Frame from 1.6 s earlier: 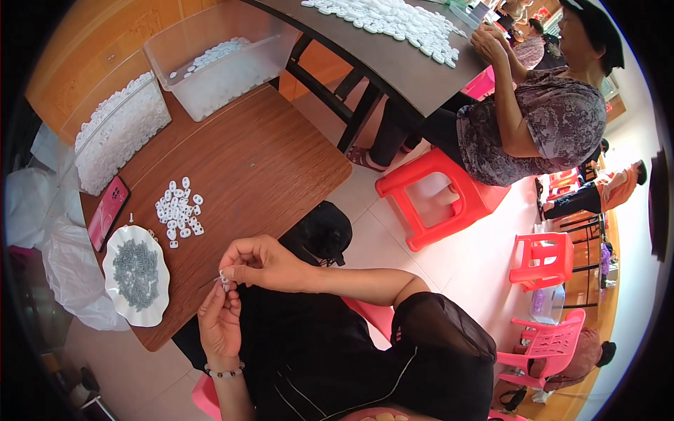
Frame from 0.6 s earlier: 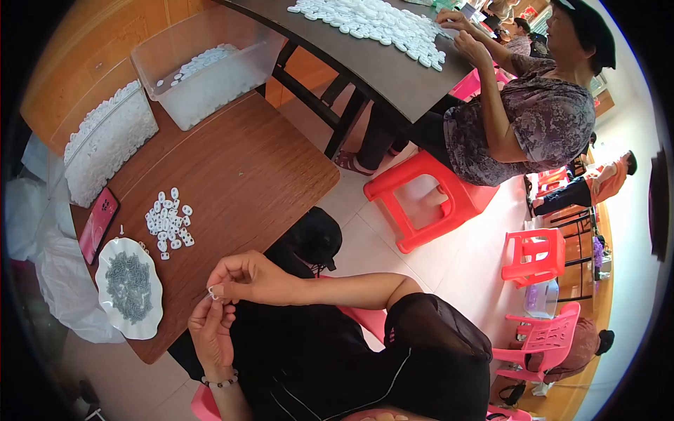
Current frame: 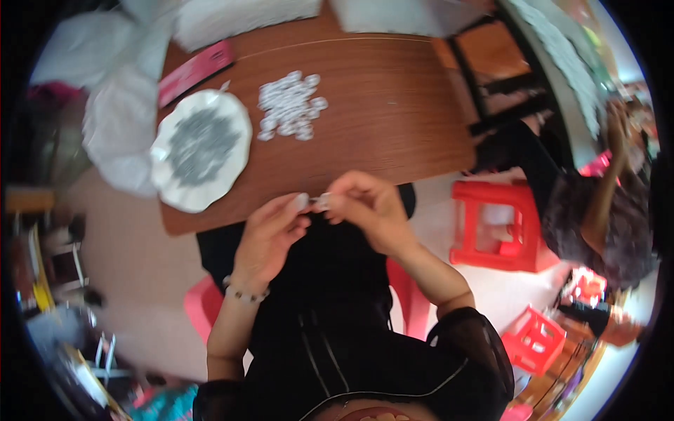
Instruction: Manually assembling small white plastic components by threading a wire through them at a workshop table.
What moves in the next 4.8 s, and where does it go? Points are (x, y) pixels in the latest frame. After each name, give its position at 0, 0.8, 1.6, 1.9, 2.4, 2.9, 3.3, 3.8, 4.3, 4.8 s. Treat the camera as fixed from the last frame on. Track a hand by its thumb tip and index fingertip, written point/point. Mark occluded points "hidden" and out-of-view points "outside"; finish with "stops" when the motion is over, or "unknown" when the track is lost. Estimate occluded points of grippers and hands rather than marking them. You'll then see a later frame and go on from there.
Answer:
white plastic cord-lock plunger: (323, 201) (315, 209) (324, 196) (331, 188) (333, 188) (335, 187) (334, 187) (337, 185) (325, 209) (313, 218)
white oval cord-lock shell: (302, 200) (297, 201) (266, 174) stops
white oval cord-lock shell: hidden hidden hidden hidden hidden hidden (282, 128) (291, 129) (290, 199) (297, 209)
small metal spring: (314, 200) (306, 206) hidden hidden hidden (327, 184) (326, 184) (329, 181) (317, 206) (306, 216)
left hand: (288, 204)/(300, 196) (285, 205)/(297, 198) (264, 183)/(259, 172) (250, 162)/(248, 147) (263, 80)/(260, 75) (277, 100)/(277, 95) (279, 125)/(282, 106) (283, 128)/(292, 130) (280, 196)/(290, 184) (284, 208)/(296, 200)
right hand: (330, 202)/(327, 201) (325, 206)/(325, 208) (331, 194)/(333, 197) (337, 186)/(338, 190) (340, 185)/(343, 188) (341, 184)/(343, 187) (341, 184)/(343, 189) (344, 182)/(346, 185) (333, 204)/(335, 207) (322, 215)/(325, 218)

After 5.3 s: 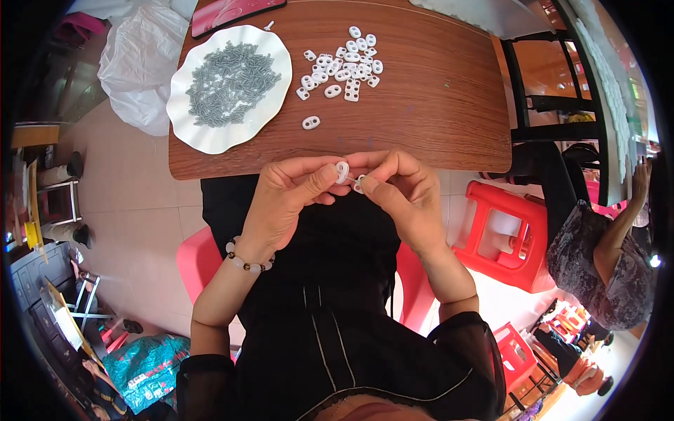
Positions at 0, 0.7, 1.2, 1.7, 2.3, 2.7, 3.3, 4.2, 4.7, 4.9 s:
white plastic cord-lock plunger: (359, 184) (357, 185) (355, 188) (355, 188) (358, 207) (356, 208) (359, 204) (363, 201) (359, 181) (356, 178)
white oval cord-lock shell: (341, 172) (345, 177) (344, 184) (344, 186) (350, 202) (351, 203) (353, 202) (359, 199) (356, 179) (351, 176)
left hand: (330, 168)/(343, 162) (339, 177)/(345, 165) (333, 186)/(344, 174) (337, 190)/(343, 178) (339, 202)/(348, 196) (343, 206)/(350, 201) (341, 203)/(352, 192) (351, 203)/(360, 201) (343, 180)/(359, 183) (335, 174)/(353, 184)
right hand: (369, 183)/(371, 187) (366, 183)/(366, 187) (361, 187)/(358, 180) (362, 188)/(364, 191) (361, 211)/(330, 174) (361, 215)/(324, 182) (359, 216)/(329, 188) (358, 210)/(337, 193) (368, 184)/(335, 164) (370, 178)/(332, 157)

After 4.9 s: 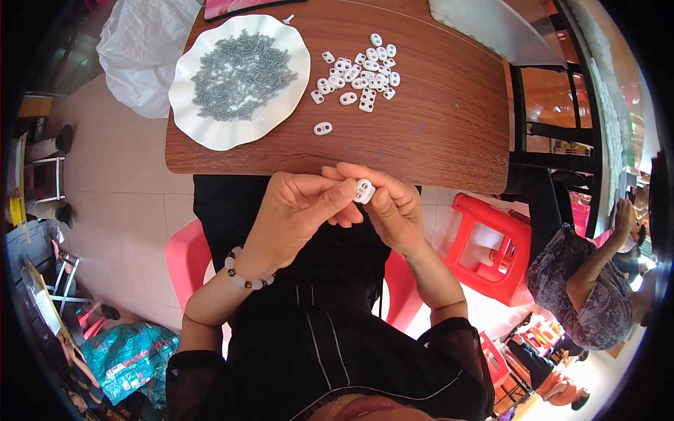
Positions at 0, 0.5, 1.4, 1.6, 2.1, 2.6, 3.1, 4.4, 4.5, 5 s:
white plastic cord-lock plunger: (366, 193) (365, 187) (451, 82) (517, 7) hidden hidden hidden hidden hidden hidden
white oval cord-lock shell: (322, 128) (322, 128) (322, 128) (322, 128) (322, 128) (324, 130) (322, 179) (338, 184) (338, 184) (332, 181)
white oval cord-lock shell: (362, 191) (363, 186) (448, 79) (515, 5) hidden hidden hidden hidden hidden hidden
left hand: (349, 188)/(363, 198) (353, 187)/(363, 190) (327, 177)/(344, 183) (326, 185)/(341, 191) (318, 190)/(332, 196) (324, 195)/(335, 202) (304, 172)/(321, 173) (323, 186)/(326, 180) (322, 186)/(326, 181) (317, 181)/(328, 179)
right hand: (382, 194)/(343, 167) (380, 182)/(343, 167) (436, 95)/(426, 81) (524, 13)/(521, 0) (421, 74)/(419, 66) (333, 137)/(328, 122) (334, 185)/(328, 165) (342, 188)/(337, 175) (339, 194)/(337, 172) (336, 194)/(336, 167)

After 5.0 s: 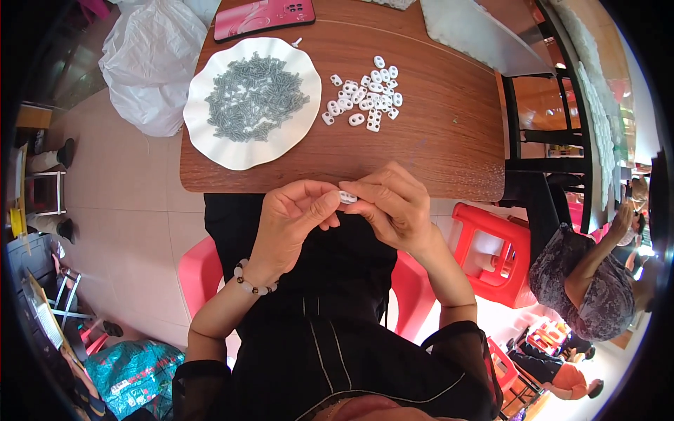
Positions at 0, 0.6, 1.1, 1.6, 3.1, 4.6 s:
white oval cord-lock shell: (347, 197) (333, 43) (321, 38) stops
white plastic cord-lock plunger: hidden hidden (337, 80) hidden (361, 206) (358, 202)
left hand: (332, 197)/(341, 194) (327, 201)/(336, 204) (324, 198)/(334, 204) (329, 200)/(336, 203) (356, 198)/(361, 189) (350, 202)/(357, 190)
right hand: (349, 208)/(350, 184) (338, 48)/(339, 37) (342, 84)/(342, 73) (360, 97)/(366, 91) (366, 218)/(368, 200) (365, 207)/(367, 200)

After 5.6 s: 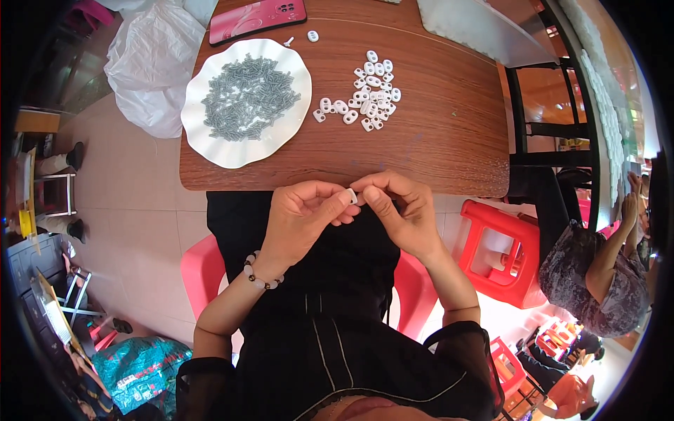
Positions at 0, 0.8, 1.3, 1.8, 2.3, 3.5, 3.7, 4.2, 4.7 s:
white plastic cord-lock plunger: (351, 196) (379, 184) (362, 194) (357, 192) (356, 191) hidden hidden hidden hidden
left hand: (349, 198)/(354, 199) (334, 164)/(335, 163) (279, 101)/(276, 98) (276, 96)/(277, 92) (291, 92)/(287, 91) (269, 95)/(268, 89) (266, 87)/(266, 86) (260, 77)/(266, 83) (234, 93)/(246, 83)
right hand: (365, 195)/(357, 190) (380, 187)/(382, 186) (368, 193)/(370, 195) (362, 193)/(364, 193) (362, 192)/(364, 192) (344, 159)/(349, 158) (345, 144)/(354, 144) (297, 106)/(288, 97) (251, 100)/(251, 106)

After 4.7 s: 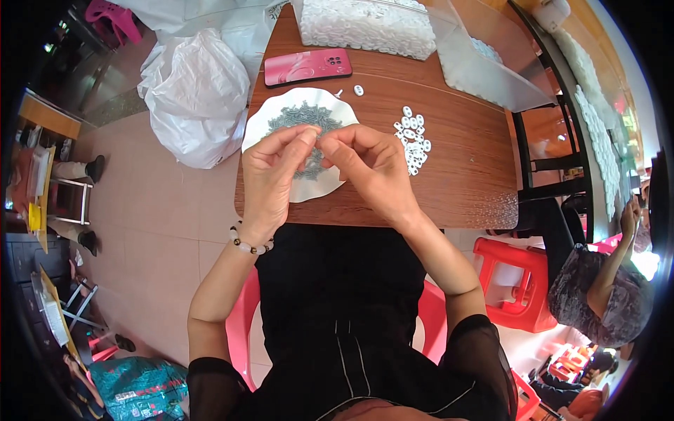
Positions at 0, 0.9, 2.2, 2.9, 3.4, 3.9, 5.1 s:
white plastic cord-lock plunger: hidden (362, 162) hidden (376, 236) (388, 238) (388, 241) (393, 231)
small metal spring: (319, 136) (318, 146) hidden hidden (381, 242) (382, 244) (386, 232)
left hand: (309, 137)/(317, 129) (315, 150)/(310, 152) (323, 208)/(328, 223) (362, 230)/(369, 235) (375, 241)/(374, 241) (377, 244)/(375, 244) (378, 229)/(383, 233)
right hand: (326, 146)/(321, 150) (327, 155)/(331, 155) (342, 218)/(339, 211) (383, 238)/(377, 229) (393, 239)/(393, 244) (393, 244)/(396, 247) (398, 231)/(397, 238)

